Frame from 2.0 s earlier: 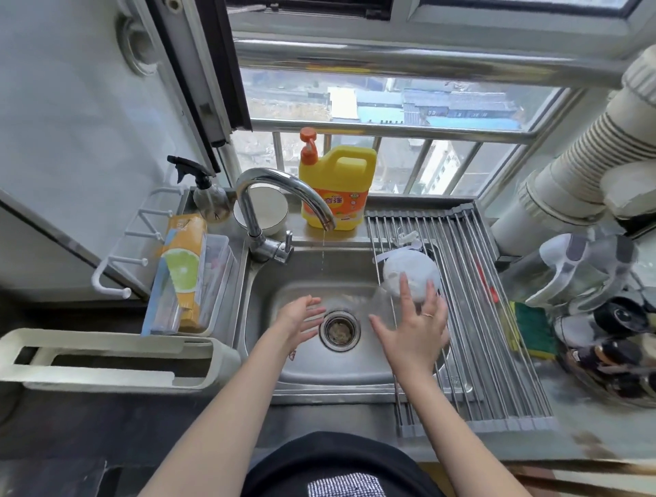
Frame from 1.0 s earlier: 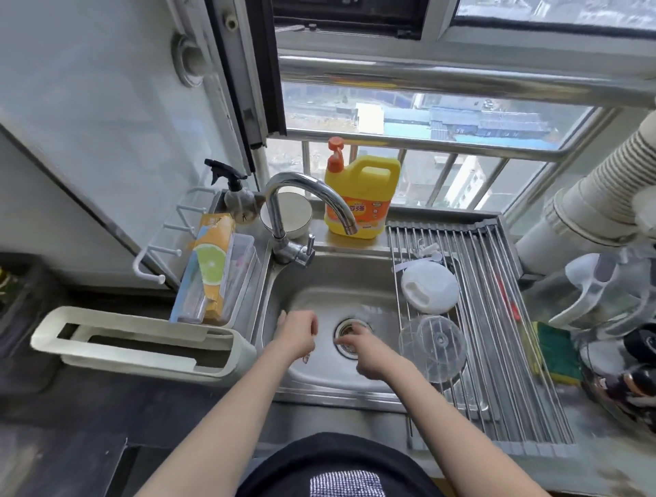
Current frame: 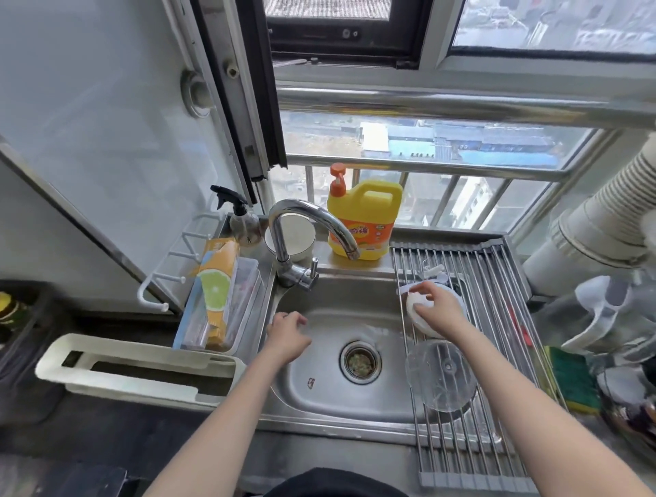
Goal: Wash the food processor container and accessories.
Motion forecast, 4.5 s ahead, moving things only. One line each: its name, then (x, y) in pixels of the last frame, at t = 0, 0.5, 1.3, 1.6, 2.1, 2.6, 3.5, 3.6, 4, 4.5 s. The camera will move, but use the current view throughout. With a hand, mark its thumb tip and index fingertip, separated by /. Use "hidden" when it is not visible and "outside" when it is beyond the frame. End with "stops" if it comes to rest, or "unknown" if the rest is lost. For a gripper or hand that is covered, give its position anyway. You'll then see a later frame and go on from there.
clear plastic food processor container: (442, 375) (442, 375) (442, 375) (442, 375) (442, 375) (431, 373) (377, 320) (384, 322) (381, 329) (384, 332)
chopper blade with white shaft: (436, 273) (436, 273) (392, 266) (353, 315) (349, 327) (357, 325) (332, 323) (330, 318) (345, 307) (328, 300)
left hand: (307, 339)/(305, 323) (295, 332)/(304, 326) (309, 328)/(319, 324) (348, 317)/(364, 339) (360, 336)/(363, 341) (362, 336)/(364, 341) (333, 327)/(339, 334) (332, 323)/(337, 327) (338, 304)/(341, 304) (335, 311)/(337, 311)
right hand: (417, 306)/(408, 294) (444, 276)/(444, 254) (394, 259)/(397, 268) (353, 314)/(361, 321) (354, 345)/(358, 345) (415, 333)/(433, 313) (366, 313)/(399, 289) (391, 300)/(393, 304) (408, 320)/(380, 320) (409, 322)/(376, 325)

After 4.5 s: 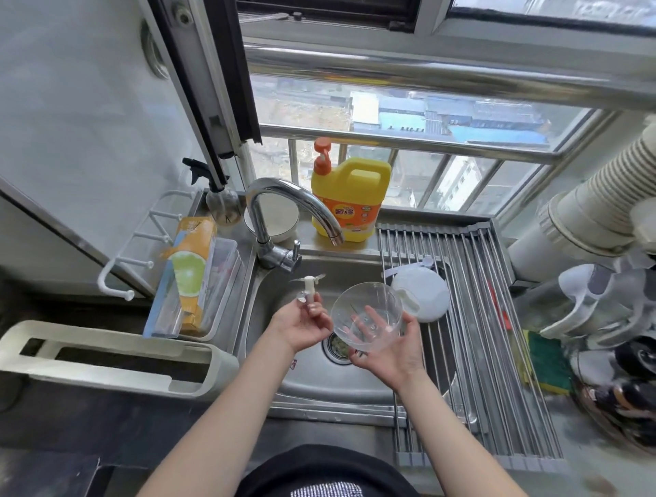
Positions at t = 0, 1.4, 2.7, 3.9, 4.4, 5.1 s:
clear plastic food processor container: (367, 317) (364, 324) (365, 323) (362, 318) (323, 319) (312, 318)
white food processor lid: (421, 294) (421, 294) (421, 294) (421, 294) (415, 289) (404, 288)
chopper blade with white shaft: (310, 287) (363, 331) (365, 332) (360, 319) (321, 321) (307, 322)
left hand: (317, 297)/(319, 298) (364, 333)/(366, 324) (364, 330)/(367, 321) (335, 304)/(319, 286) (313, 312)/(317, 319) (304, 316)/(305, 321)
right hand: (393, 309)/(359, 310) (383, 316)/(353, 321) (385, 315)/(354, 320) (383, 308)/(351, 313) (391, 300)/(435, 262) (380, 316)/(395, 263)

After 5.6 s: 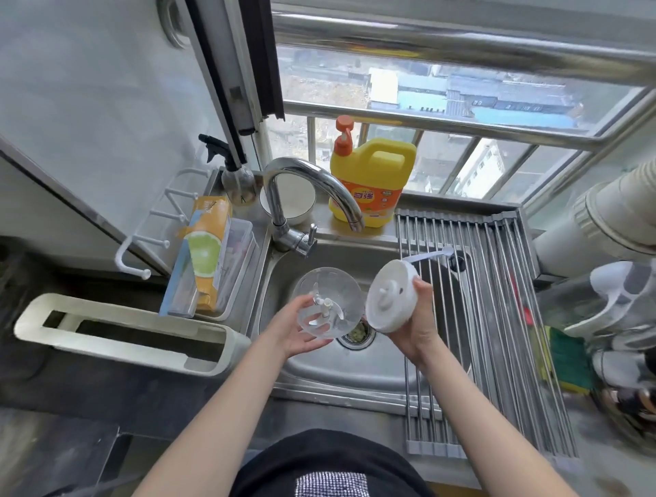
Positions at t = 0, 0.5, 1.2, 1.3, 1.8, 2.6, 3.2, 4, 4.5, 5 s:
clear plastic food processor container: (328, 302) (326, 299) (323, 304) (321, 302) (320, 302) (316, 301) (322, 305) (305, 311) (311, 311) (327, 317)
white food processor lid: (393, 295) (406, 297) (385, 296) (384, 294) (405, 270) (411, 264) (381, 288) (321, 312) (326, 309) (333, 292)
chopper blade with white shaft: (326, 306) (321, 303) (317, 306) (317, 305) (316, 306) (309, 307) (317, 308) hidden hidden hidden
left hand: (319, 297)/(321, 303) (316, 294)/(319, 299) (314, 298)/(315, 302) (312, 299)/(315, 302) (311, 298)/(314, 302) (308, 298)/(310, 304) (314, 298)/(318, 304) (313, 282)/(342, 298) (321, 273)/(347, 296) (324, 262)/(348, 275)
right hand: (411, 277)/(381, 279) (432, 281)/(391, 280) (353, 320)/(381, 271) (353, 316)/(384, 268) (373, 290)/(421, 243) (380, 281)/(436, 235) (350, 307)/(386, 254) (324, 347)/(312, 276) (319, 344)/(312, 275) (315, 321)/(322, 259)

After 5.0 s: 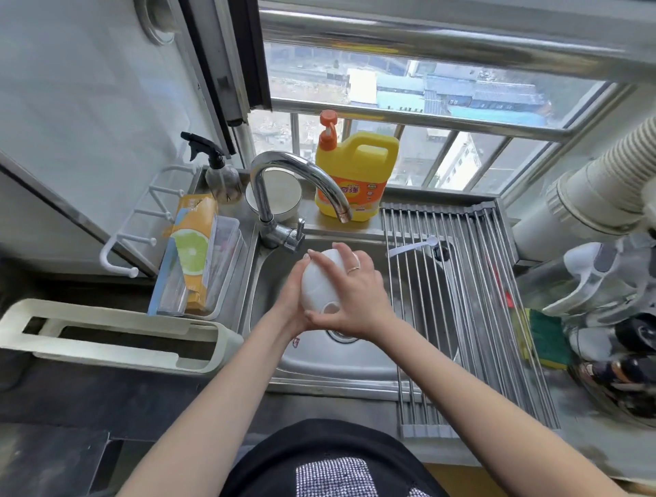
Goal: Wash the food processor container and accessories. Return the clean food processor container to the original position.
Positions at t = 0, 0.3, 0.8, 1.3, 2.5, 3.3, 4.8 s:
clear plastic food processor container: (318, 309) (328, 311) (303, 326) (303, 289) outside hidden hidden
white food processor lid: (324, 283) (331, 287) (316, 304) (314, 277) outside hidden outside
small white plastic spatula: (412, 247) (412, 247) (404, 246) (366, 239) outside hidden hidden
left hand: (314, 255)/(338, 267) (333, 261)/(332, 274) (306, 282)/(305, 295) (321, 287)/(296, 256) outside unknown
right hand: (307, 312)/(312, 251) (317, 288)/(323, 251) (424, 258)/(404, 239) (367, 250)/(369, 251) outside unknown

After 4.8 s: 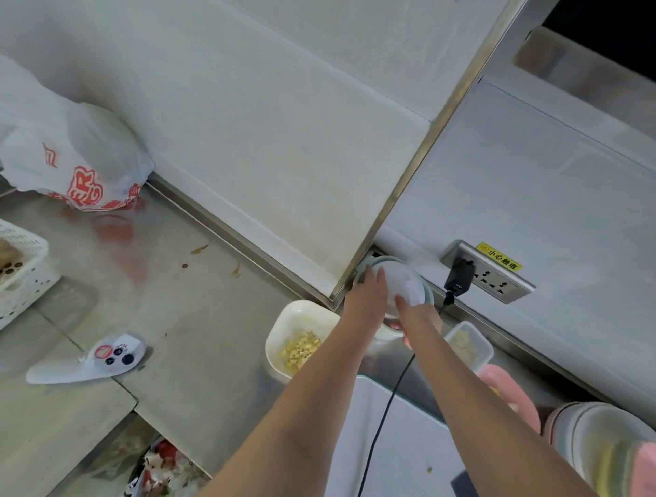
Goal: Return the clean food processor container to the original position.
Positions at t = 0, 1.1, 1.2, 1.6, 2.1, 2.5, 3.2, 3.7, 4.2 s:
cream bowl of minced ginger and garlic: (301, 341) (316, 349) (323, 351) (324, 349) (332, 362) (344, 371) (454, 421) (634, 495) (561, 461)
left hand: (369, 296)/(376, 259) (285, 351)/(267, 309) (283, 353)/(276, 324) (283, 356)/(291, 336) (289, 365)/(300, 350) (303, 365)/(312, 356) (414, 413)/(426, 403) (577, 492)/(589, 450) (524, 446)/(532, 420)
right hand: (397, 292)/(405, 311) (432, 332)/(426, 323) (420, 317)/(418, 312) (413, 329)/(414, 309) (401, 325)/(413, 322) (400, 359)/(409, 356) (491, 466)/(492, 450) outside outside

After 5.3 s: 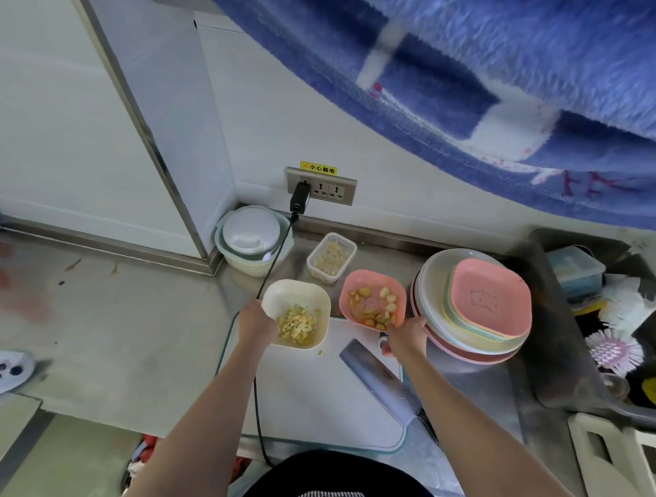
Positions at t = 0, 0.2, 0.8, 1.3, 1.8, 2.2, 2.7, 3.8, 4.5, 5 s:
cream bowl of minced ginger and garlic: (296, 314) (297, 314) (292, 314) (292, 314) (292, 314) (295, 310) (278, 319) (363, 301) (366, 285) (366, 285)
pink dish of garlic and ginger pieces: (373, 300) (371, 301) (473, 270) (489, 296) stops
left hand: (268, 323)/(261, 306) (266, 331)/(271, 297) (436, 274)/(442, 271) (462, 303)/(451, 280) (453, 306)/(453, 289) (324, 319)/(309, 317) (235, 338)/(240, 317) (322, 306)/(329, 304) (275, 322)/(280, 303) (259, 382)/(247, 346)
right hand: (396, 328)/(405, 326) (391, 334)/(384, 331) (502, 308)/(499, 297) (506, 330)/(536, 317) (511, 330)/(541, 314) (360, 346)/(354, 345) (307, 328)/(309, 331) (386, 292)/(390, 306) (380, 353)/(385, 339) (401, 405)/(416, 383)

